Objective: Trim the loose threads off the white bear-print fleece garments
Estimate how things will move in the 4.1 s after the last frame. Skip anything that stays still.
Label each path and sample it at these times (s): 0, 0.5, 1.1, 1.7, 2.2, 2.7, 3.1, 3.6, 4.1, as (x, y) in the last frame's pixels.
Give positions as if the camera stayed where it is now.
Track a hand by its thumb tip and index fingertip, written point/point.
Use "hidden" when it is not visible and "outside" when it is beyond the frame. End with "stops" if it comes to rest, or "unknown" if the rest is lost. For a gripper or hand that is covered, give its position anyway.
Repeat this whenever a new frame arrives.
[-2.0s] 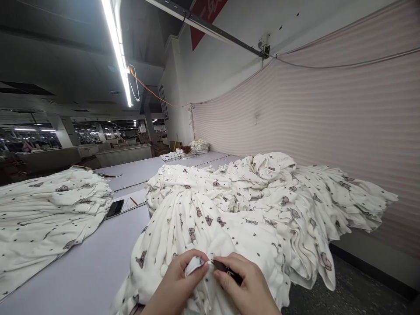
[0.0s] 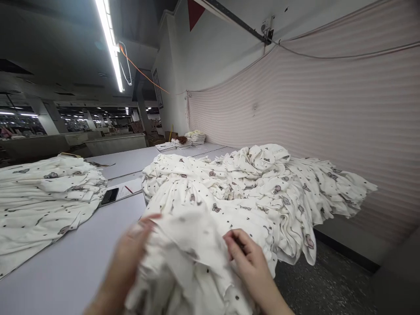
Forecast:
black thread snips: (265, 263) (278, 265) (297, 261) (246, 270) (245, 267) (235, 263) (237, 237) (244, 242) (244, 250)
white bear-print fleece garment: (189, 252) (184, 257) (217, 228) (205, 236) (194, 238) (192, 236) (189, 236) (193, 231) (194, 230)
right hand: (228, 238)/(225, 248) (266, 258)/(259, 248) (285, 253)/(274, 249) (242, 269)/(234, 253) (239, 269)/(233, 258) (236, 264)/(228, 265) (238, 241)/(231, 238) (233, 234)/(231, 242) (234, 248)/(227, 242)

